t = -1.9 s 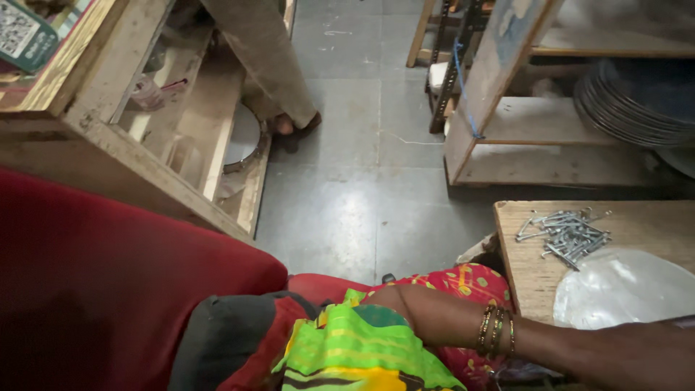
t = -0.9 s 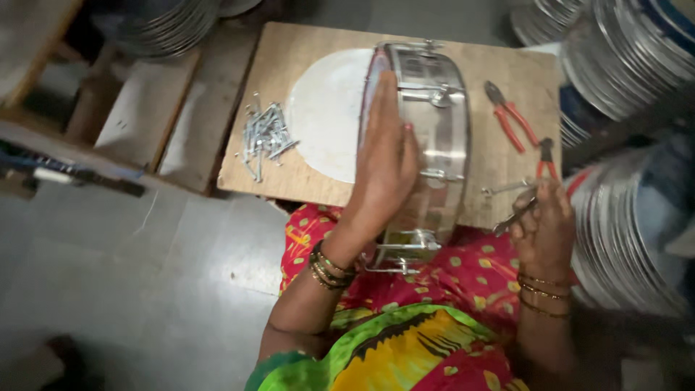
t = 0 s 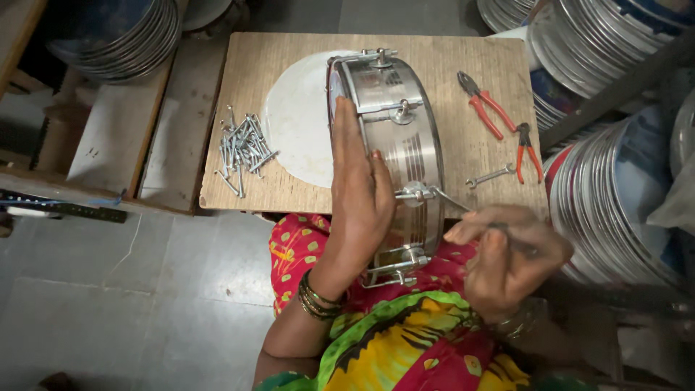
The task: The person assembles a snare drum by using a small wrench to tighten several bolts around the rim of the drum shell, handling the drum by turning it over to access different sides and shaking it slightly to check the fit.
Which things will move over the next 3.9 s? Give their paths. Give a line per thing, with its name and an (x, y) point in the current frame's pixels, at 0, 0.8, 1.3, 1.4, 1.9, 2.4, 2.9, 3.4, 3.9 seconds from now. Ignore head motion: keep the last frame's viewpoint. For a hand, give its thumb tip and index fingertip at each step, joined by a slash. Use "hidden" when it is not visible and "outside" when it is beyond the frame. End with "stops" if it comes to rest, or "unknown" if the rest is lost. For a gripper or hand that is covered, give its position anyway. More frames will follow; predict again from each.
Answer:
steel snare drum: (395, 168) (387, 160) (385, 166) (386, 171) (383, 174) (389, 171) (382, 182) (378, 184) (375, 182)
large steel wrench: (483, 219) (470, 228) (461, 234) (467, 217) (482, 227) (460, 245) (476, 255) (440, 194) (456, 265)
left hand: (372, 154)/(344, 103) (372, 147)/(341, 94) (368, 161)/(344, 107) (369, 168)/(345, 114) (362, 176)/(349, 115) (369, 178)/(357, 121) (366, 191)/(350, 134) (366, 198)/(347, 140) (362, 194)/(343, 139)
right hand: (497, 229)/(518, 220) (474, 238)/(481, 226) (449, 257)/(462, 240) (470, 205)/(481, 194) (475, 222)/(493, 202) (445, 264)/(443, 272) (479, 236)/(481, 242) (442, 171)/(436, 145) (456, 281)/(437, 278)

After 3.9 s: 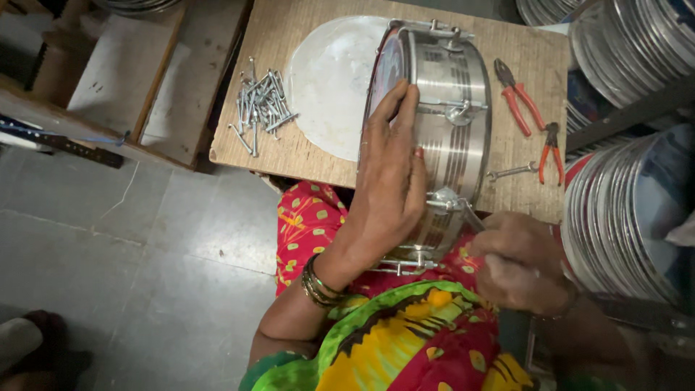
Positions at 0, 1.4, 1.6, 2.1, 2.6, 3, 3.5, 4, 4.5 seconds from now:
steel snare drum: (432, 143) (439, 148) (443, 147) (438, 144) (439, 141) (440, 148) (440, 140) (448, 149) (440, 139)
large steel wrench: (494, 245) (490, 166) (526, 187) (539, 166) (495, 260) (502, 156) (505, 251) (524, 159) (503, 248)
left hand: (413, 155)/(408, 89) (424, 167)/(426, 98) (419, 159)/(420, 98) (416, 158)/(414, 93) (422, 156)/(418, 94) (423, 159)/(419, 98) (433, 157)/(407, 91) (436, 156)/(414, 90) (426, 152)/(401, 93)
right hand: (490, 262)/(473, 256) (490, 147)/(482, 123) (525, 163)/(537, 136) (553, 147)/(579, 119) (473, 275)/(489, 291) (510, 134)/(512, 107) (499, 263)/(488, 257) (531, 135)/(541, 100) (493, 240)/(503, 251)

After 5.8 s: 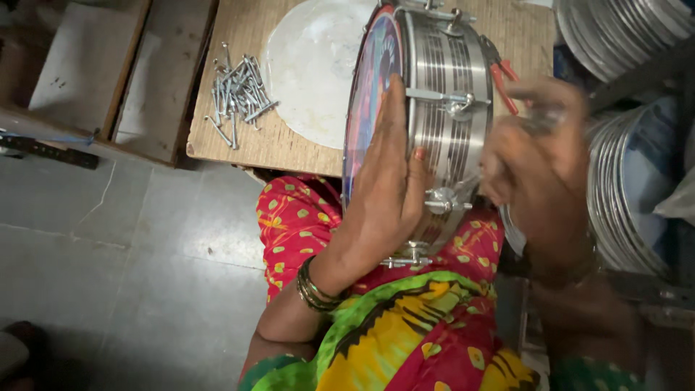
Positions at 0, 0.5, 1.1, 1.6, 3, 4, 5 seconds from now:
steel snare drum: (426, 130) (419, 123) (421, 134) (424, 124) (420, 132) (425, 145) (411, 162)
large steel wrench: (510, 147) (485, 245) (535, 187) (508, 222) (507, 154) (488, 159) (491, 245)
left hand: (418, 152)/(391, 81) (409, 147)/(377, 81) (410, 148)/(379, 82) (411, 146)/(383, 82) (409, 147)/(380, 85) (421, 158)/(395, 91) (390, 216)/(356, 154)
right hand: (508, 128)/(510, 91) (487, 257)/(501, 236) (528, 165)/(564, 117) (497, 202)/(523, 184) (498, 141)/(520, 90) (476, 148)/(475, 102) (512, 265)/(470, 248)

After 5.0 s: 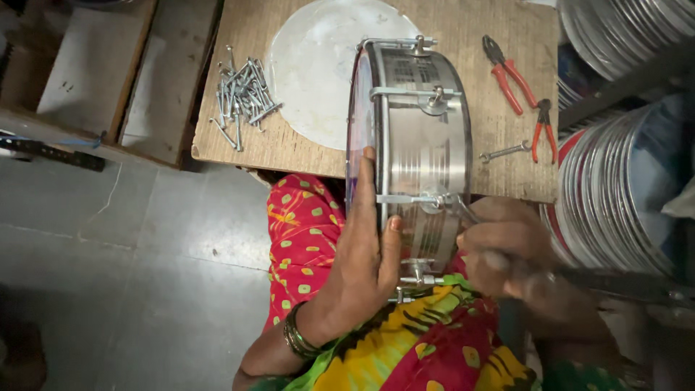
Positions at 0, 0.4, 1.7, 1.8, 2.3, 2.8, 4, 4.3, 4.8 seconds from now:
large steel wrench: (495, 248) (477, 131) (514, 257) (523, 199) (514, 262) (510, 163) (503, 258) (473, 168) (507, 259)
left hand: (393, 219)/(358, 158) (396, 226)/(363, 163) (404, 233)/(374, 173) (403, 234)/(375, 173) (406, 235)/(375, 173) (406, 240)/(372, 177) (405, 245)/(372, 184) stops
right hand: (517, 267)/(474, 251) (469, 107)/(461, 63) (509, 280)/(486, 259) (502, 198)/(510, 149) (513, 289)/(500, 269) (505, 157)/(513, 100) (492, 263)/(502, 247) (463, 162)/(454, 123) (487, 275)/(495, 271)

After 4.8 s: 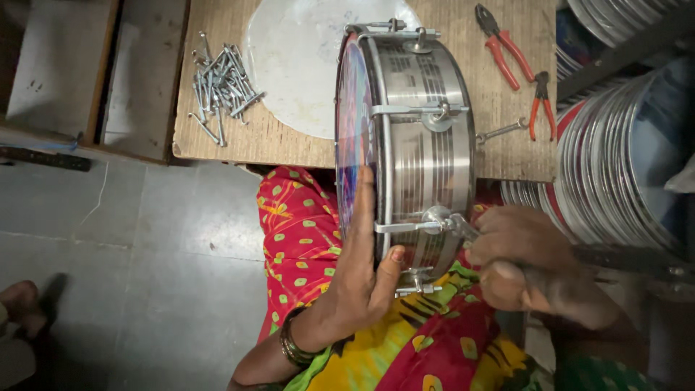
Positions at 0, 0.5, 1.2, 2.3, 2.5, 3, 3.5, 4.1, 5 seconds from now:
steel snare drum: (409, 159) (410, 160) (408, 163) (411, 158) (414, 155) (411, 157) (409, 163) (409, 161) (410, 177)
large steel wrench: (505, 258) (530, 193) (500, 173) (516, 257) (515, 210) (517, 249) (472, 164) (511, 246) (470, 170)
left hand: (397, 246)/(360, 181) (395, 247)/(360, 184) (395, 246)/(361, 181) (394, 247)/(360, 180) (396, 243)/(362, 179) (393, 246)/(359, 181) (393, 247)/(361, 181) (397, 246)/(364, 183) (406, 174)/(349, 93)
right hand: (484, 273)/(492, 274) (526, 187)/(566, 147) (490, 165)/(487, 107) (509, 259)/(522, 249) (500, 198)/(491, 207) (526, 266)/(526, 246) (466, 153)/(458, 100) (489, 232)/(496, 211) (458, 153)/(452, 99)

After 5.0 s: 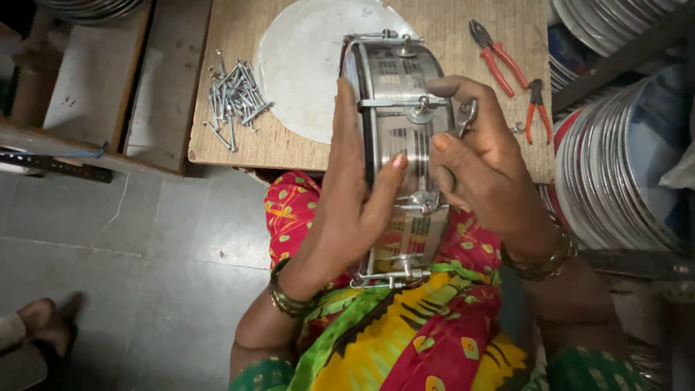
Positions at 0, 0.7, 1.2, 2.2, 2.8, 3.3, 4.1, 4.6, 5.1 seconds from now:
steel snare drum: (397, 161) (399, 138) (399, 149) (369, 165) (373, 165) (400, 167) (392, 130) (389, 137) (388, 135)
large steel wrench: (452, 154) (486, 232) (476, 166) (507, 201) (513, 211) (530, 221) (472, 194) (495, 158) (469, 90)
left hand: (394, 158)/(341, 87) (388, 154)/(346, 93) (385, 154)/(346, 91) (349, 227)/(309, 163) (355, 243)/(310, 188) (364, 244)/(328, 186) (368, 211)/(334, 158) (366, 213)/(335, 156) (362, 204)/(330, 146)
right hand: (440, 138)/(434, 91) (480, 241)/(526, 230) (465, 155)/(480, 114) (499, 224)/(498, 201) (512, 226)/(509, 180) (553, 222)/(566, 175) (490, 172)/(515, 127) (520, 142)/(479, 122) (461, 82)/(463, 34)

